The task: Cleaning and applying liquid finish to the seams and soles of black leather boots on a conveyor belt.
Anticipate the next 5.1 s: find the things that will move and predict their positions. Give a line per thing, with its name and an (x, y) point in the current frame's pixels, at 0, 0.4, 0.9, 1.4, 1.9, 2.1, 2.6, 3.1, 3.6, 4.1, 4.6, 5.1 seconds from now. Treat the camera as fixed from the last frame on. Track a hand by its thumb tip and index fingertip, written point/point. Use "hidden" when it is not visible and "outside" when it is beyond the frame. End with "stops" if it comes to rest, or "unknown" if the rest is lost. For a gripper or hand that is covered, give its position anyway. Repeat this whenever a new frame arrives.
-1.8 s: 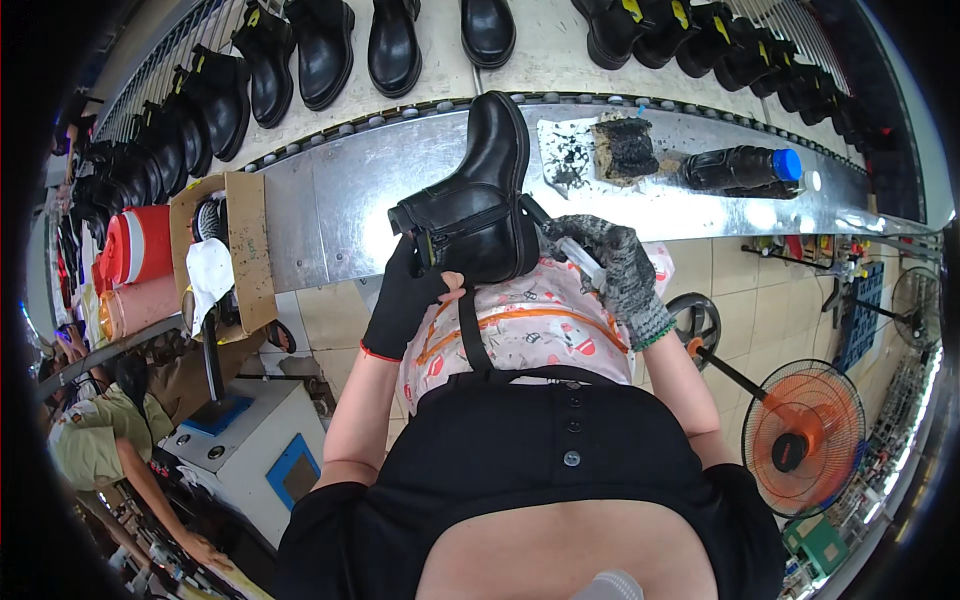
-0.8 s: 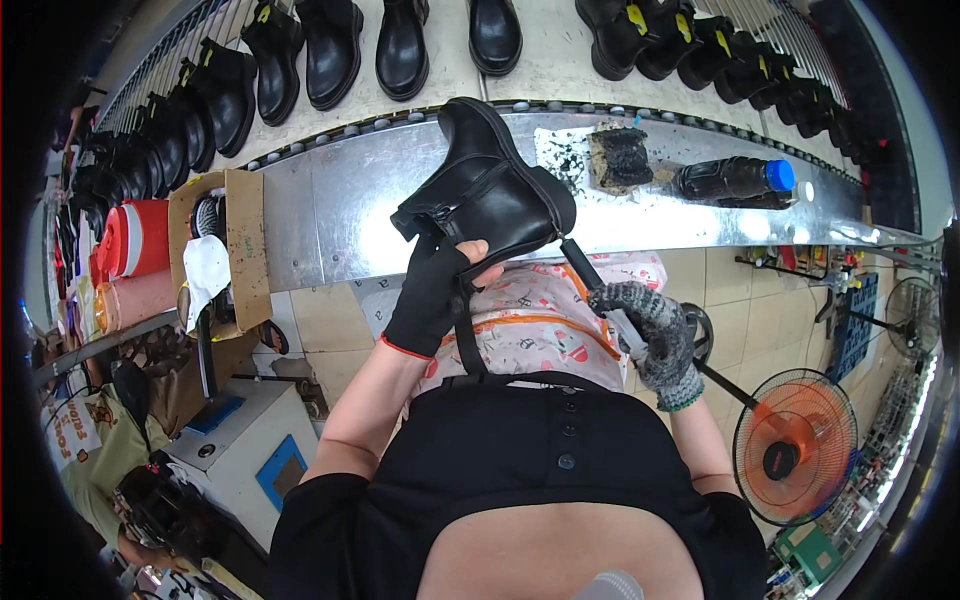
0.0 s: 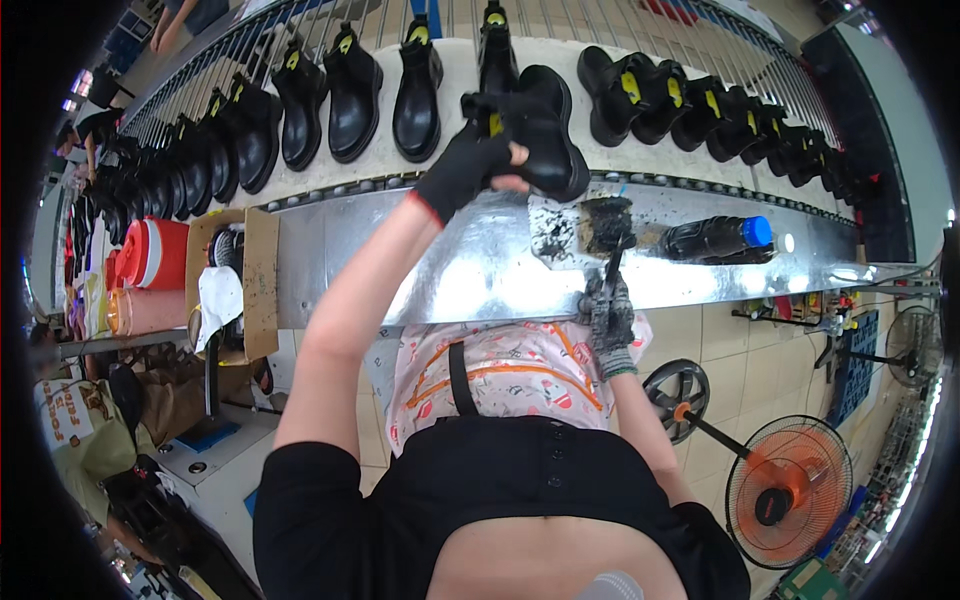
black leather ankle boot: (535, 132) (545, 79) (567, 88) stops
black leather ankle boot: (498, 54) (498, 54) (499, 82) (470, 86) (422, 219) (440, 248) (455, 258) (455, 259) (442, 257) (400, 223) (398, 218) (409, 216)
black-tipped applicator tool: (610, 280) (598, 281) (597, 308) (606, 282) (598, 286) (619, 280) (580, 278) (572, 279) (559, 265) (494, 261) (512, 283) (526, 291)
left hand: (519, 150)/(522, 125) (579, 90)/(548, 66) (481, 5)/(492, 32) (361, 40)/(423, 62) (302, 221)/(390, 219) (317, 269)/(416, 260) (344, 291)/(437, 281) (341, 298)/(435, 285) (314, 273)/(416, 271) (266, 208)/(345, 213) (274, 177)/(334, 181) (291, 154)/(349, 160)
right hand: (596, 289)/(604, 266) (598, 287)/(592, 279) (602, 301)/(592, 299) (607, 290)/(597, 277) (594, 305)/(611, 276) (608, 301)/(617, 285) (599, 329)/(581, 282) (602, 327)/(569, 286) (591, 310)/(562, 277) (527, 279)/(499, 269) (531, 282)/(510, 289) (564, 278)/(525, 286)

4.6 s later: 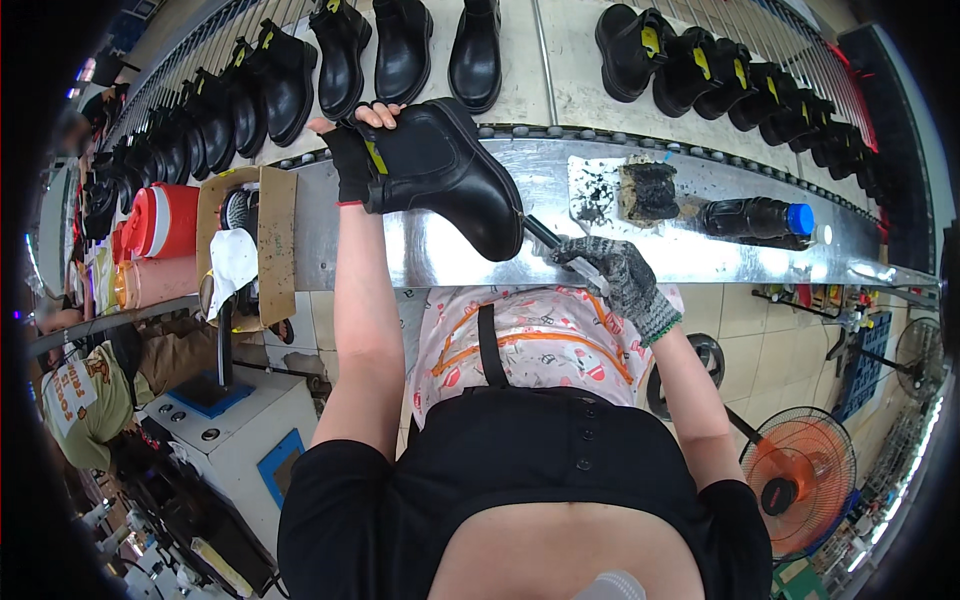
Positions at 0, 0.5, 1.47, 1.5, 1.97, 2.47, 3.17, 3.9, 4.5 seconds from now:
black leather ankle boot: (442, 172) (453, 171) (493, 193) (494, 196) (506, 215) (507, 219) (514, 206) (546, 141) (583, 43)
black-tipped applicator tool: (566, 252) (575, 260) (606, 227) (606, 227) (583, 230) (590, 263) (616, 310) (642, 272) (641, 260)
left hand: (302, 126)/(371, 130) (321, 102)/(387, 108) (466, 184)/(398, 163) (469, 190)/(401, 170) (474, 262)/(441, 220) (487, 283)/(478, 238) (498, 251)/(505, 234) (517, 164)/(531, 147) (616, 48)/(587, 13)
right hand: (588, 254)/(560, 257) (616, 250)/(573, 253) (638, 217)/(605, 220) (634, 217)/(604, 219) (590, 236)/(577, 222) (637, 238)/(588, 250) (632, 337)/(616, 317) (629, 279)/(652, 256) (626, 259)/(638, 241)

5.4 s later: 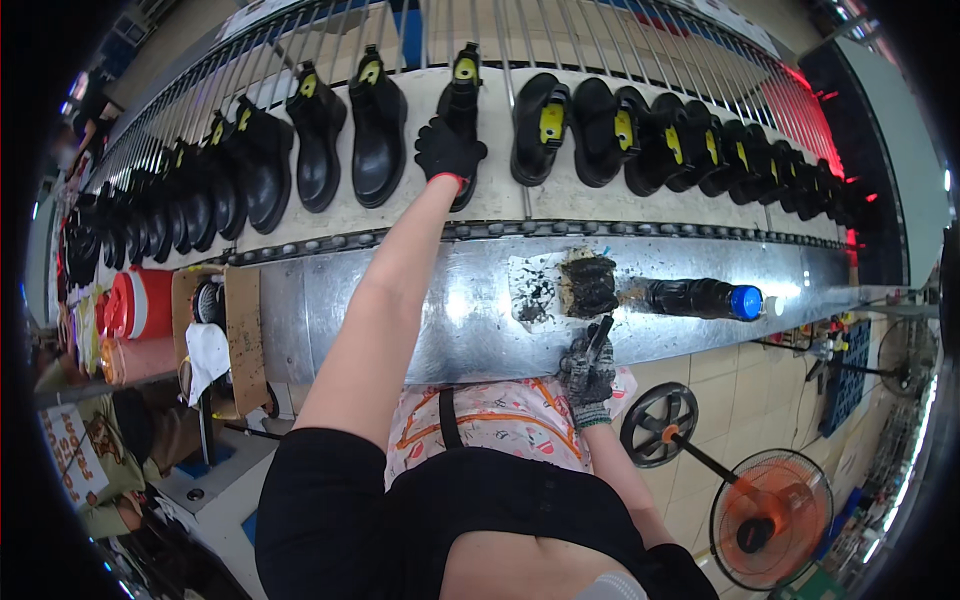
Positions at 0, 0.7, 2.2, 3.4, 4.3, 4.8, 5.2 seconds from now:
black leather ankle boot: (458, 127) (403, 293) (386, 422) (365, 363) (373, 311) (407, 283) (416, 286)
black-tipped applicator tool: (597, 346) (604, 331) (541, 349) (498, 334) (501, 353) (529, 338) (550, 337)
left hand: (480, 150)/(437, 124) (433, 314)/(412, 277) (360, 288)/(406, 344) (312, 239)/(361, 294) (291, 208)/(336, 243) (343, 174)/(377, 179) (361, 183)/(362, 181)
right hand: (583, 347)/(589, 329) (590, 344)/(612, 315) (560, 397)/(530, 357) (521, 377)/(491, 346) (522, 361)/(502, 353) (591, 311)/(530, 322) (615, 312)/(554, 322)

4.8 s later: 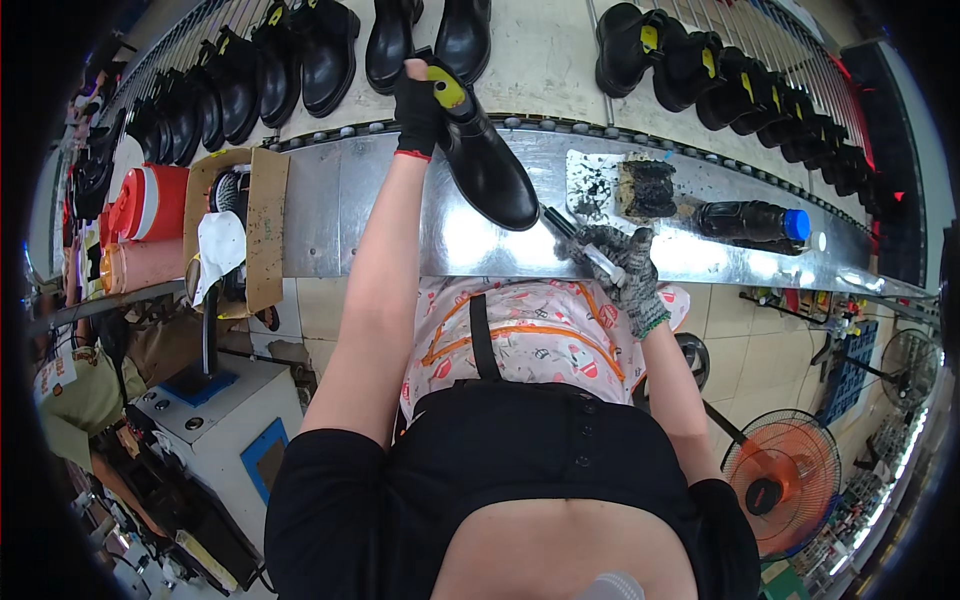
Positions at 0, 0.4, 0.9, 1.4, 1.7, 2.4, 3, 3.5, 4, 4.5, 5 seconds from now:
black leather ankle boot: (477, 150) (484, 151) (495, 184) (517, 212) (529, 218) (547, 204) (510, 206) (506, 205) (507, 203) (507, 187) (495, 195)
black-tipped applicator tool: (583, 246) (605, 248) (615, 232) (609, 242) (608, 265) (652, 305) (670, 255) (597, 272) (601, 284) (611, 288) (644, 263)
left hand: (407, 56)/(440, 68) (427, 63)/(425, 67) (445, 148)/(394, 135) (490, 249)/(455, 204) (510, 271)/(502, 239) (536, 240)/(539, 228) (499, 247)/(497, 228) (506, 256)/(499, 228) (507, 251)/(500, 223) (483, 211)/(499, 206) (474, 228)/(481, 208)
right hand: (652, 225)/(585, 231) (675, 231)/(610, 233) (674, 224)/(619, 223) (658, 230)/(606, 227) (628, 261)/(603, 254) (667, 323)/(651, 306) (660, 273)/(673, 253) (606, 320)/(603, 273) (610, 314)/(598, 280) (623, 337)/(606, 302) (639, 276)/(639, 266)

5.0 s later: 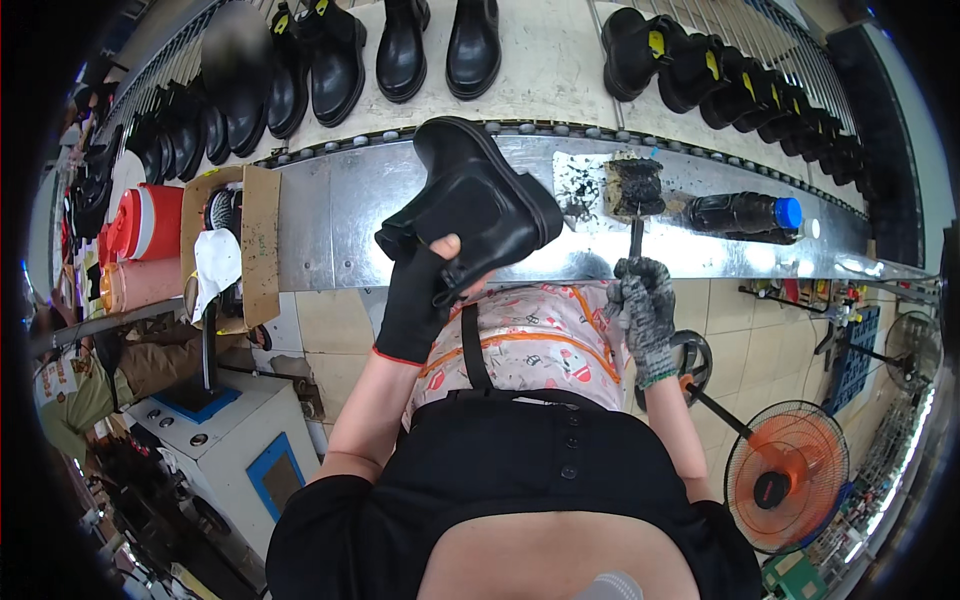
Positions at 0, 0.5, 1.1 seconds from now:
black-tipped applicator tool: (634, 262) (552, 186) (571, 211)
left hand: (453, 242)/(461, 220) (505, 267)/(458, 227) (503, 245)/(461, 167)
right hand: (630, 276)/(630, 266) (503, 243)/(521, 201) (540, 253)/(539, 225)

